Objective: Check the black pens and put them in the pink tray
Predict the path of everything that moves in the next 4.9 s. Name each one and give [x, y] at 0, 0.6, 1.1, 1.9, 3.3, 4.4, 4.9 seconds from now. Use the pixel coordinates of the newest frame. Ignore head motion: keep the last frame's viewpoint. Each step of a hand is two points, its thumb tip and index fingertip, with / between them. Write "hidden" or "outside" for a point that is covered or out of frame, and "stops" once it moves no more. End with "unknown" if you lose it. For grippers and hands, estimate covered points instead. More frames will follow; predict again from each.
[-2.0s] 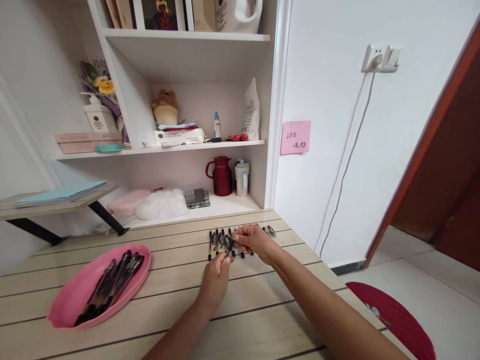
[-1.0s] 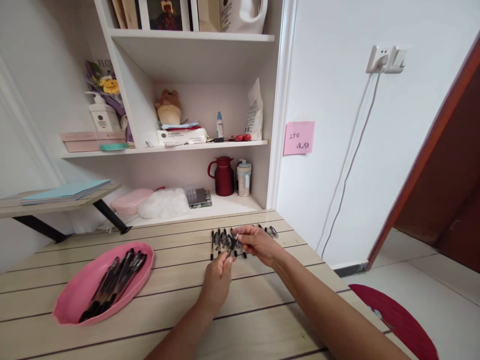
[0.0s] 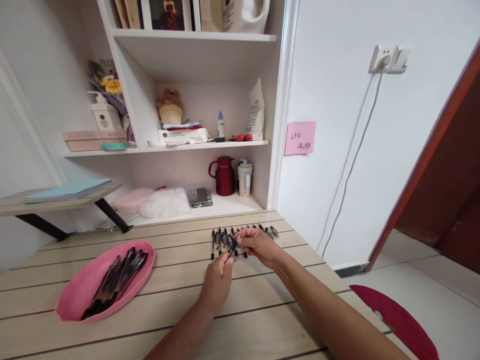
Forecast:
black gel pen: [232, 251] [231, 253] [234, 251] [231, 252] [182, 231] [137, 264] [138, 265]
black gel pen: hidden hidden [270, 238] hidden hidden [268, 238] [242, 232]
clear pen cap with black clip: [274, 232] [275, 232] [275, 231] [249, 222] [189, 223] [142, 251] [143, 250]
left hand: [233, 260]/[239, 263] [233, 260]/[238, 264] [235, 262]/[239, 267] [231, 262]/[235, 267] [178, 245]/[182, 242] [134, 255]/[130, 262] [216, 252]/[217, 247]
right hand: [236, 241]/[237, 240] [249, 231]/[249, 232] [278, 234]/[277, 230] [245, 229]/[247, 225] [242, 234]/[243, 234] [275, 245]/[279, 247] [256, 246]/[255, 250]

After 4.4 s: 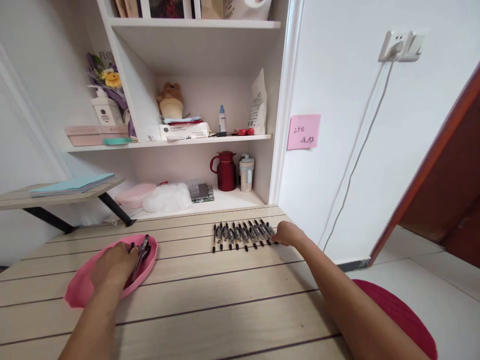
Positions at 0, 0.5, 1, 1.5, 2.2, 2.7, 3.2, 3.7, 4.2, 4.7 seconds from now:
black gel pen: [269, 232] [243, 226] [215, 251] [221, 256] [234, 257] [235, 255] [235, 255] [235, 255] stops
left hand: [137, 247]/[134, 254] [217, 245]/[218, 240] [224, 252]/[224, 257] [227, 255]/[230, 260] [237, 267]/[241, 273] [237, 268]/[241, 273] [238, 268]/[241, 272] [238, 268]/[241, 271] [237, 266]/[238, 268] [235, 266]/[236, 268]
right hand: [275, 239]/[279, 241] [257, 240]/[256, 244] [267, 226]/[266, 227] [278, 235]/[276, 231] [241, 224]/[242, 223] [239, 233]/[239, 232] [238, 233]/[240, 235] stops

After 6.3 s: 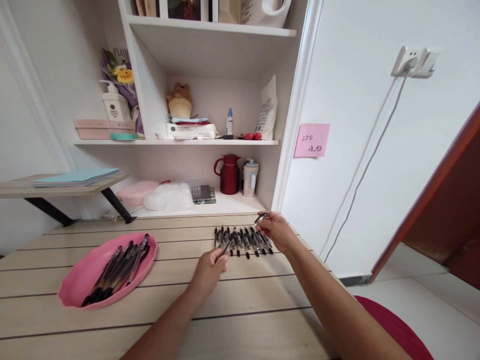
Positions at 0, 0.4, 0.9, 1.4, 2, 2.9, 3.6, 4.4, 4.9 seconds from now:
black gel pen: [225, 249] [224, 233] [221, 235] [216, 224] [135, 248] [141, 254] stops
black gel pen: [265, 241] [265, 241] [265, 241] [265, 241] [265, 241] [265, 236] [228, 231] [241, 240] [243, 238]
clear pen cap with black clip: [262, 217] [241, 208] [229, 221] [222, 215] [142, 238] hidden hidden hidden hidden
left hand: [229, 256]/[231, 260] [222, 246]/[225, 246] [222, 245]/[226, 248] [209, 236]/[214, 236] [138, 252]/[130, 257] [225, 245]/[228, 248] [230, 224]/[231, 228] [247, 239]/[251, 244] [246, 239]/[249, 245]
right hand: [258, 219]/[258, 215] [238, 209]/[240, 207] [226, 225]/[227, 226] [231, 217]/[230, 217] [265, 202]/[264, 206] [272, 251]/[276, 252] [273, 231]/[272, 231] [263, 216]/[263, 216] [254, 220]/[254, 217]

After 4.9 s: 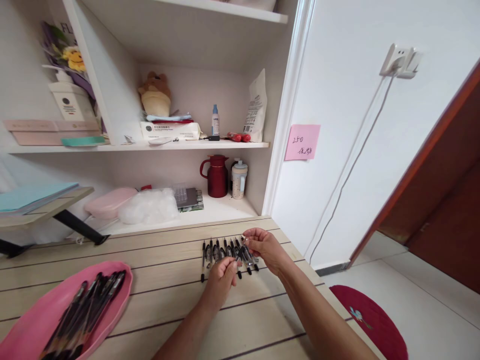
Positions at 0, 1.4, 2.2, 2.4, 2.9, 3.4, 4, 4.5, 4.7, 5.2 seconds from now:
black gel pen: [233, 259] [234, 257] [236, 257] [235, 258] [235, 257] [234, 258] [237, 258] [237, 258] [235, 257] [231, 248]
clear pen cap with black clip: hidden hidden hidden hidden hidden [258, 248] [255, 235] [248, 241] [243, 247] [237, 238]
left hand: [237, 263]/[241, 267] [237, 263]/[240, 265] [237, 264]/[240, 264] [236, 263]/[240, 263] [236, 263]/[240, 264] [234, 263]/[238, 266] [237, 265]/[240, 269] [236, 265]/[240, 269] [235, 266]/[240, 270] [228, 258]/[234, 255]
right hand: [245, 242]/[245, 236] [243, 244]/[246, 247] [242, 245]/[242, 245] [242, 244]/[244, 247] [242, 246]/[243, 246] [261, 249]/[262, 244] [253, 237]/[254, 232] [244, 248]/[245, 243] [239, 254]/[238, 251] [243, 243]/[242, 242]

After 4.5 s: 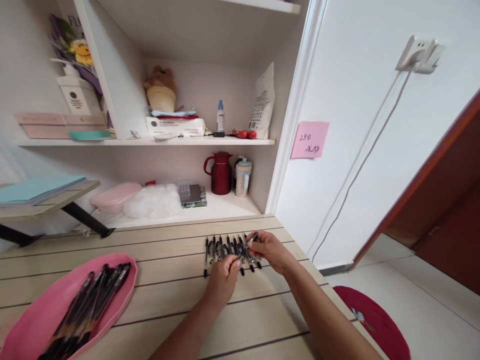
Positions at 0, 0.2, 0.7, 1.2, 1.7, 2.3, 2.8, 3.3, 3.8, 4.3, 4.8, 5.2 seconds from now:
black gel pen: [241, 255] [239, 254] [235, 244] [121, 251] [94, 290] [85, 289] hidden hidden hidden hidden hidden hidden
black gel pen: [253, 252] [253, 252] [253, 252] [253, 252] [253, 252] [253, 252] [253, 244] [219, 262] [228, 276] [237, 271] [239, 272] [240, 272]
clear pen cap with black clip: [252, 238] [247, 244] [241, 235] [131, 239] [102, 276] hidden hidden hidden hidden hidden hidden hidden
left hand: [239, 262]/[243, 265] [239, 263]/[243, 267] [232, 255]/[238, 251] [121, 261]/[126, 264] [100, 298]/[89, 300] [90, 293]/[93, 299] [139, 281]/[140, 275] [224, 260]/[225, 261] [234, 273]/[237, 277] [241, 280]/[244, 282] [242, 282]/[246, 284] [243, 284]/[247, 285]
right hand: [248, 245]/[249, 240] [243, 251]/[242, 248] [248, 239]/[246, 239] [264, 235]/[264, 238] [260, 239]/[261, 241] [263, 252]/[268, 256] [265, 257]/[267, 260] [246, 260]/[249, 262] [266, 258]/[263, 252] [248, 238]/[249, 237] [247, 249]/[244, 238] [243, 249]/[243, 247]

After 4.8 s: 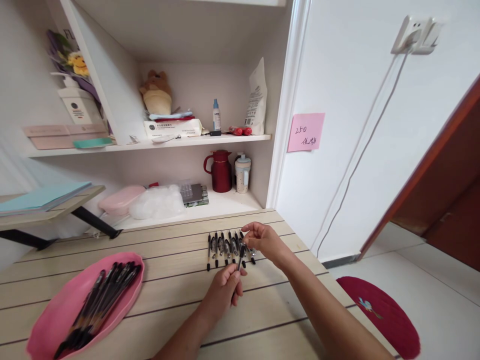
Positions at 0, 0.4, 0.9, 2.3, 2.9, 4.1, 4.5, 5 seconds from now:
right hand: [245, 242]/[243, 232] [242, 242]/[242, 241] [242, 242]/[245, 246] stops

